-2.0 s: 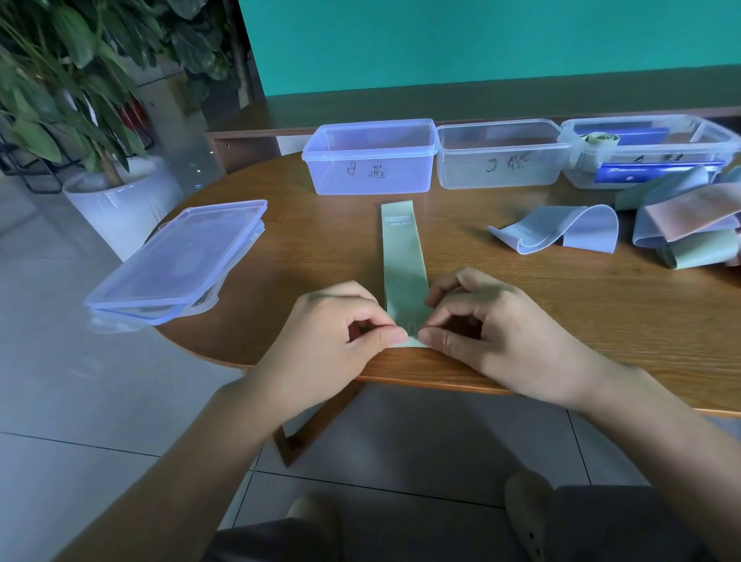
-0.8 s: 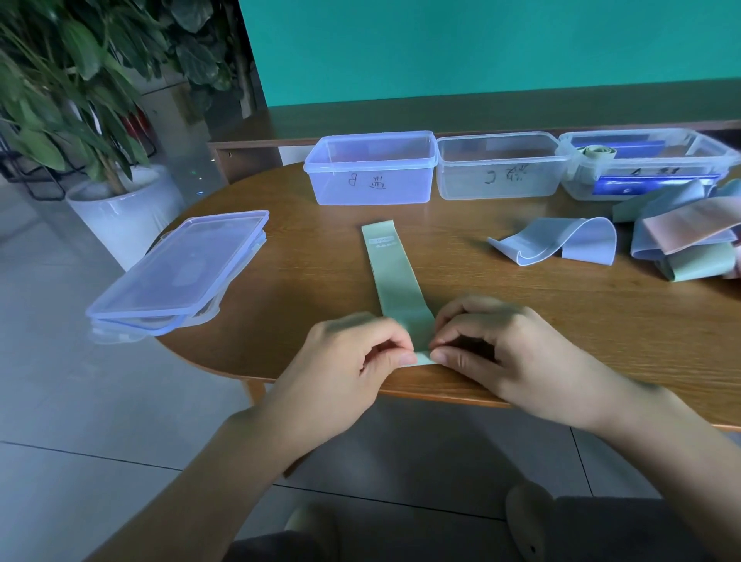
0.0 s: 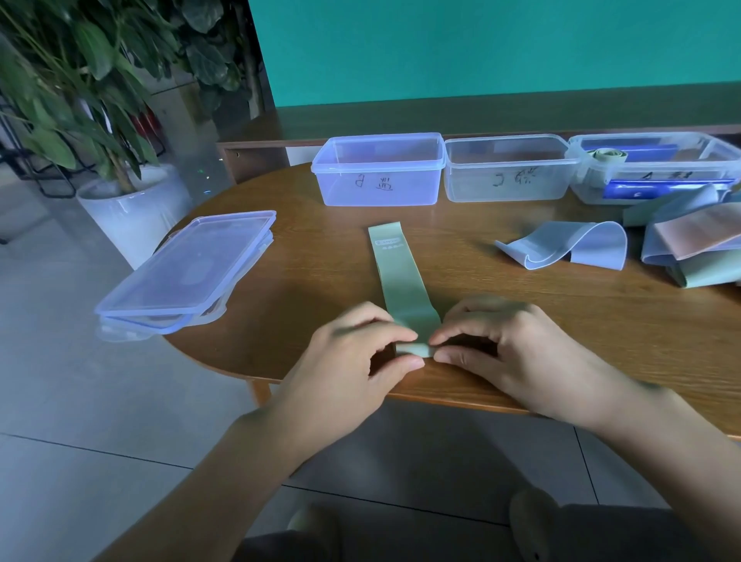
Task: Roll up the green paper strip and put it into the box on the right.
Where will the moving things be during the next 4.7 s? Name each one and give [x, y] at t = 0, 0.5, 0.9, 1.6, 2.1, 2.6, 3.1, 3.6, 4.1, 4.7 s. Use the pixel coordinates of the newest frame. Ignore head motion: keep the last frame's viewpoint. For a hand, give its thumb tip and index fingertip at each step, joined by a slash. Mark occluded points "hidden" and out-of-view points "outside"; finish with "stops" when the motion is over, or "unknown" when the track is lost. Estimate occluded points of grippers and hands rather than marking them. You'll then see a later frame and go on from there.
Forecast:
left hand: [419, 357]/[412, 338] [412, 340]/[407, 333] [411, 337]/[408, 327] [405, 321]/[404, 306] [406, 329]/[402, 319] [411, 338]/[405, 327] [408, 325]/[401, 309] [402, 320]/[403, 305] [403, 318]/[403, 295] [399, 303]/[401, 283]
right hand: [440, 353]/[430, 344] [438, 336]/[426, 331] [432, 337]/[419, 324] [430, 329]/[418, 309] [430, 330]/[420, 313] [434, 333]/[427, 329] [430, 332]/[423, 316] [428, 315]/[419, 308] [427, 313]/[416, 298] [424, 301]/[414, 287]

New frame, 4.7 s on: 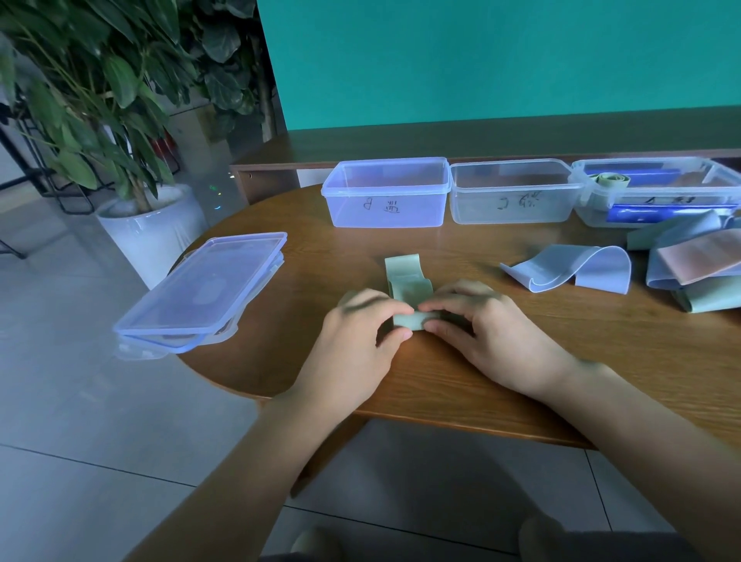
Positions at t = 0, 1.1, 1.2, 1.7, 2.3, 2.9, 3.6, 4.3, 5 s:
green paper strip: [410, 297] [408, 288] [409, 288] [408, 284] [407, 279] [408, 272] [408, 263] [402, 249] [416, 246]
left hand: [405, 325]/[408, 306] [400, 309]/[402, 292] [401, 308]/[404, 290] [401, 300]/[400, 279] [397, 294]/[399, 267] [395, 288]/[397, 258] [391, 272]/[398, 249] [400, 256]/[398, 236] [407, 248]/[411, 237]
right hand: [430, 324]/[420, 309] [428, 303]/[421, 293] [430, 299]/[422, 289] [426, 297]/[419, 280] [424, 287]/[414, 266] [425, 285]/[416, 266] [422, 276]/[410, 251] [412, 247]/[406, 234] [428, 249]/[425, 235]

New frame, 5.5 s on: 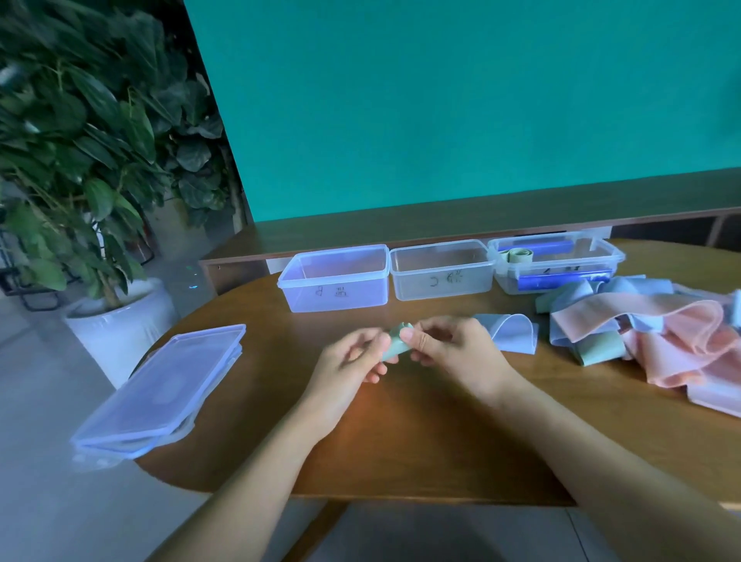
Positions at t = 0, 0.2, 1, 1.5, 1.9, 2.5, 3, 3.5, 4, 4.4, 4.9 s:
green paper strip: [396, 341] [423, 330] [590, 227] [550, 245] [539, 251] stops
left hand: [388, 336]/[393, 335] [423, 344]/[415, 316] [531, 251]/[530, 233] [532, 255]/[519, 254] [529, 261]/[520, 263] [527, 262]/[517, 261] [528, 262]/[517, 257] [529, 261]/[515, 254] [527, 263]/[514, 253] [524, 256]/[510, 237] [497, 297]/[490, 284]
right hand: [404, 330]/[405, 342] [435, 313]/[438, 332] [586, 221]/[599, 234] [541, 243]/[551, 244] [529, 249]/[543, 250] [530, 246]/[536, 246] [539, 244]/[542, 245] [538, 250]/[540, 244] [536, 250]/[540, 243] [542, 253]/[546, 242] [555, 241]/[553, 233]

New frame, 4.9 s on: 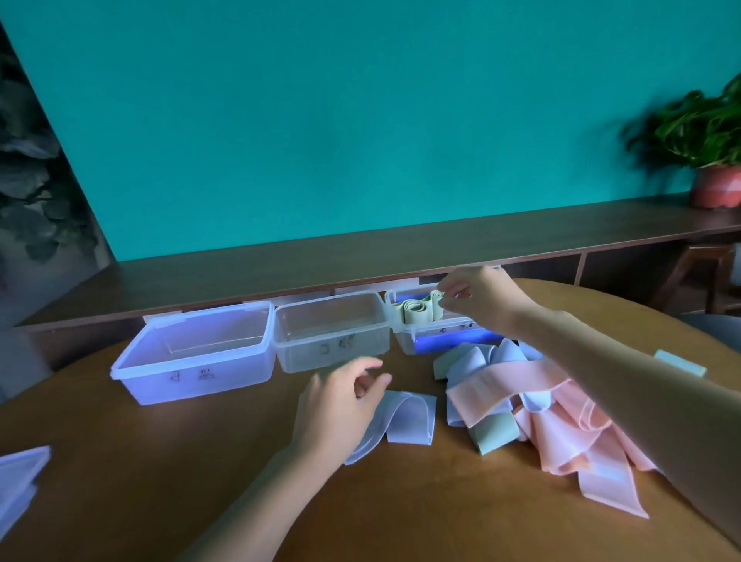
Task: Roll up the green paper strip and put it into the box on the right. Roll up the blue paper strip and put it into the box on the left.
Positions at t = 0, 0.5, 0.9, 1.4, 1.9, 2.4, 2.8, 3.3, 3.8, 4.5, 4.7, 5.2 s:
blue paper strip: [395, 415] [375, 414] [374, 430] [333, 493] [331, 510] [273, 496] [297, 494] [300, 524] stops
left hand: [388, 378]/[380, 359] [362, 465]/[352, 421] [342, 486]/[335, 475] outside outside outside outside outside outside outside outside outside
right hand: [446, 301]/[444, 291] [384, 451]/[377, 437] [365, 479]/[359, 454] [347, 528]/[332, 505] [330, 476]/[357, 425] [262, 420]/[266, 439] [315, 401]/[320, 411] [321, 453]/[322, 436] outside outside outside outside

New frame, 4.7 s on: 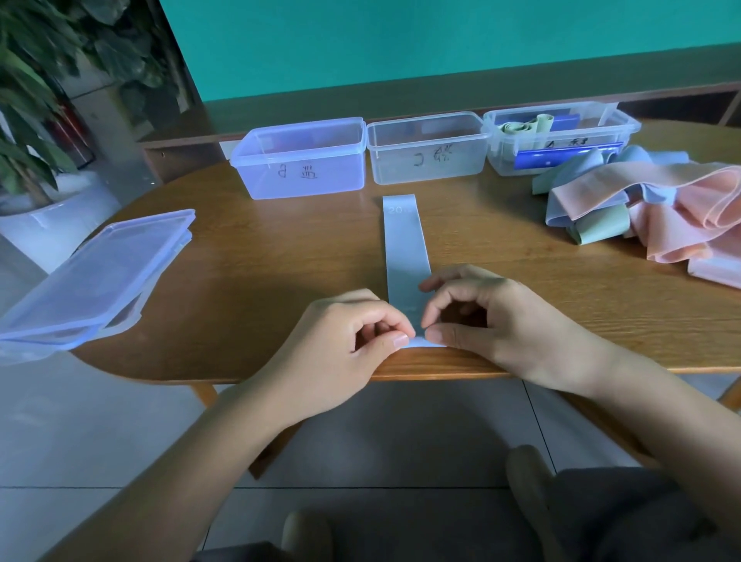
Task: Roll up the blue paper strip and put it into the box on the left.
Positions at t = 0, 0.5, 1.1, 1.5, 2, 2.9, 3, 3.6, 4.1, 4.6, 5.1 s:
blue paper strip: [408, 267] [407, 266] [408, 263] [407, 259] [407, 255] [407, 248] [407, 248] [406, 242] [404, 239] [404, 235] [403, 232]
left hand: [402, 334]/[410, 336] [408, 329]/[406, 331] [408, 325]/[411, 321] [406, 316]/[407, 317] [406, 316]/[411, 304] [404, 309]/[405, 290] [408, 308]/[406, 290] [404, 293]/[407, 282] [397, 287]/[404, 275] [396, 278]/[403, 256] [398, 274]/[404, 251]
right hand: [428, 338]/[428, 337] [433, 339]/[430, 338] [429, 318]/[449, 320] [432, 332]/[429, 325] [432, 309]/[429, 316] [434, 295]/[425, 295] [431, 296]/[423, 293] [428, 290]/[418, 284] [425, 291]/[407, 278] [425, 287]/[406, 267] [424, 280]/[411, 264]

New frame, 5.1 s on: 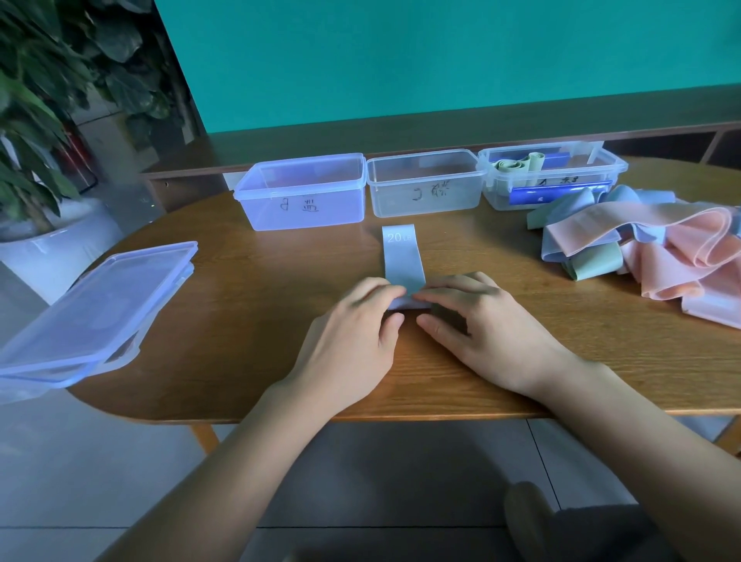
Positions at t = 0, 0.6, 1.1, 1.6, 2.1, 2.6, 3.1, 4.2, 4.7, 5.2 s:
blue paper strip: [404, 269] [403, 261] [403, 257] [403, 253] [402, 249] [402, 245] [402, 240] [404, 232] [402, 227] [401, 221]
left hand: [398, 311]/[405, 288] [393, 299]/[400, 277] [397, 289]/[398, 273] [391, 282]/[393, 264] [385, 273]/[391, 252] [386, 267]/[393, 243] [387, 258]/[393, 235] [391, 245]/[399, 226] [392, 237]/[395, 215] [398, 229]/[395, 205]
right hand: [424, 318]/[412, 300] [421, 312]/[412, 286] [421, 298]/[412, 274] [420, 291]/[412, 265] [416, 283]/[411, 254] [413, 274]/[407, 244] [413, 265]/[407, 240] [413, 248]/[407, 227] [411, 241]/[401, 216] [414, 224]/[402, 215]

